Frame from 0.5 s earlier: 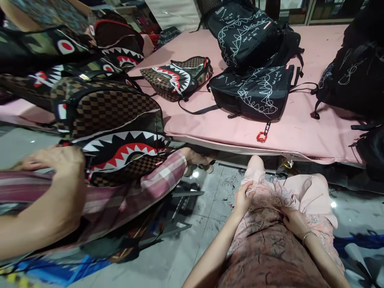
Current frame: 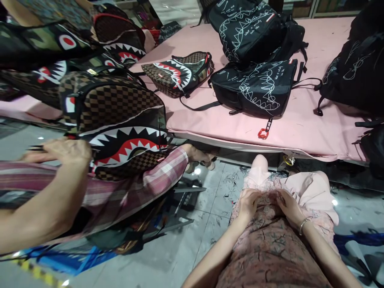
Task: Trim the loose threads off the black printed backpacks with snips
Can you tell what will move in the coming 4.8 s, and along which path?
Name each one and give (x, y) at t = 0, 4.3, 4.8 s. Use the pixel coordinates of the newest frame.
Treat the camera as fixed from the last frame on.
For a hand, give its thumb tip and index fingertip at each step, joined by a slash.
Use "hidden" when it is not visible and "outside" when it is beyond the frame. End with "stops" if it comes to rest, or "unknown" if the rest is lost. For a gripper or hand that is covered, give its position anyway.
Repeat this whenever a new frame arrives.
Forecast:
black backpack with white scribble print and trailing straps: (255, 88) (233, 80) (227, 78)
left hand: (258, 197)/(262, 196) (250, 103)/(255, 93) (239, 120)/(241, 115)

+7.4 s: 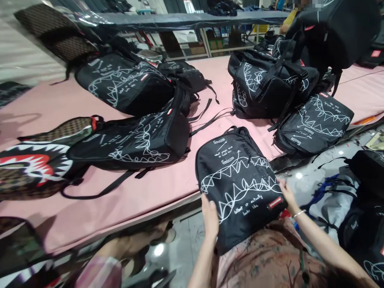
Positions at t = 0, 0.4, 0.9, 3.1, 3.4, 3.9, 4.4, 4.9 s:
black backpack with white scribble print: (239, 186) (237, 184) (237, 181) (230, 177) (235, 178) stops
small thread snips with red handle: (286, 190) (286, 191) (280, 187) (284, 198) (292, 209) (288, 209) (290, 207) (290, 204)
left hand: (208, 201)/(200, 193) (254, 185)/(253, 184) (260, 180)/(259, 183) (277, 192)/(276, 197) stops
right hand: (283, 181)/(279, 180) (280, 185)/(281, 182) (278, 188)/(275, 184) (288, 202)/(284, 200) (293, 209)/(292, 209) (284, 211)/(287, 210) (286, 209)/(287, 210) (286, 204)/(286, 205)

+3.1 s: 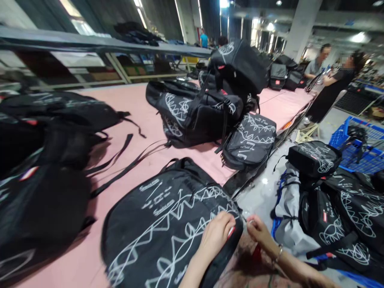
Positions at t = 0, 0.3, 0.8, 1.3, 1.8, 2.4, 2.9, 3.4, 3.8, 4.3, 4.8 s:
black backpack with white scribble print: (171, 232) (180, 229) (180, 230) (182, 229) (182, 229) (183, 229) (185, 228) (188, 228) (186, 228) (185, 232) (185, 231)
small thread snips with red handle: (245, 220) (254, 228) (249, 232) (250, 229) (250, 224) (252, 217) (248, 215) (248, 213) (246, 216) (238, 226) (235, 229)
left hand: (234, 219)/(234, 225) (234, 220)/(234, 226) (234, 221)/(234, 226) (234, 220)/(234, 224) (235, 219)/(235, 222) (225, 231)/(227, 230) (217, 243)/(218, 248) (217, 243)/(218, 252) (221, 243)/(220, 252) (219, 245)/(218, 255) (219, 244)/(218, 254)
right hand: (249, 222)/(246, 222) (253, 229)/(255, 228) (245, 237)/(249, 233) (246, 233)/(249, 233) (246, 227)/(248, 228) (252, 221)/(249, 216) (246, 219)/(244, 217) (248, 217)/(246, 215) (246, 219)/(243, 218) (240, 225)/(237, 226) (239, 229)/(237, 230)

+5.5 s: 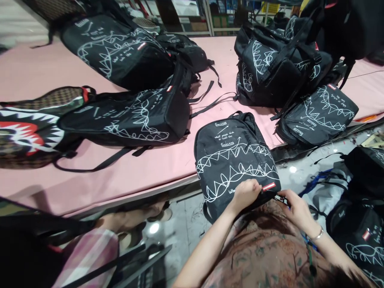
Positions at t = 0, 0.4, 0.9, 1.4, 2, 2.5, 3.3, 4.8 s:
black backpack with white scribble print: (236, 164) (234, 165) (233, 166) (234, 166) (235, 168) (228, 169) (228, 167) (225, 167)
small thread snips with red handle: (280, 199) (275, 203) (272, 201) (271, 200) (289, 191) (272, 193) (276, 189) (276, 186)
left hand: (259, 186)/(255, 192) (259, 186)/(255, 193) (259, 186)/(255, 192) (258, 186)/(255, 192) (275, 218)/(283, 215) (265, 208)/(265, 214) (262, 200)/(265, 206) (262, 201)/(264, 208)
right hand: (281, 202)/(278, 195) (274, 208)/(275, 201) (270, 208)/(272, 200) (268, 204)/(270, 198) (288, 190)/(289, 188) (271, 191)/(270, 193) (276, 191)/(277, 191) (274, 189)/(276, 189)

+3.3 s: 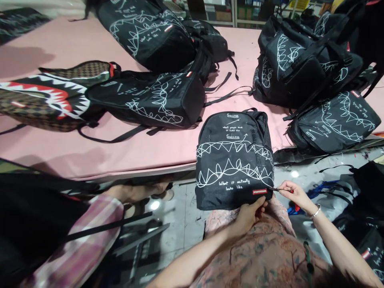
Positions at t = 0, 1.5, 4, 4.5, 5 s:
black backpack with white scribble print: (235, 160) (232, 159) hidden (274, 139) (261, 150)
small thread snips with red handle: (280, 190) (280, 187) hidden hidden (268, 181)

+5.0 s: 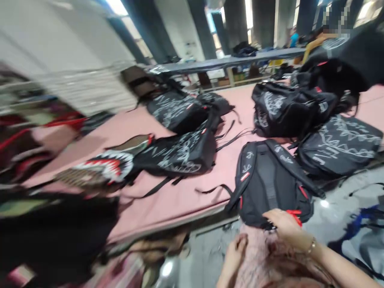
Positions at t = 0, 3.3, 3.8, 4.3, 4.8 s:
black backpack with white scribble print: (273, 182) (270, 180) (272, 185) (275, 191) (273, 194)
small thread snips with red handle: (288, 216) hidden hidden hidden (252, 197)
right hand: (273, 227)/(262, 217) (254, 211)/(255, 201) unknown

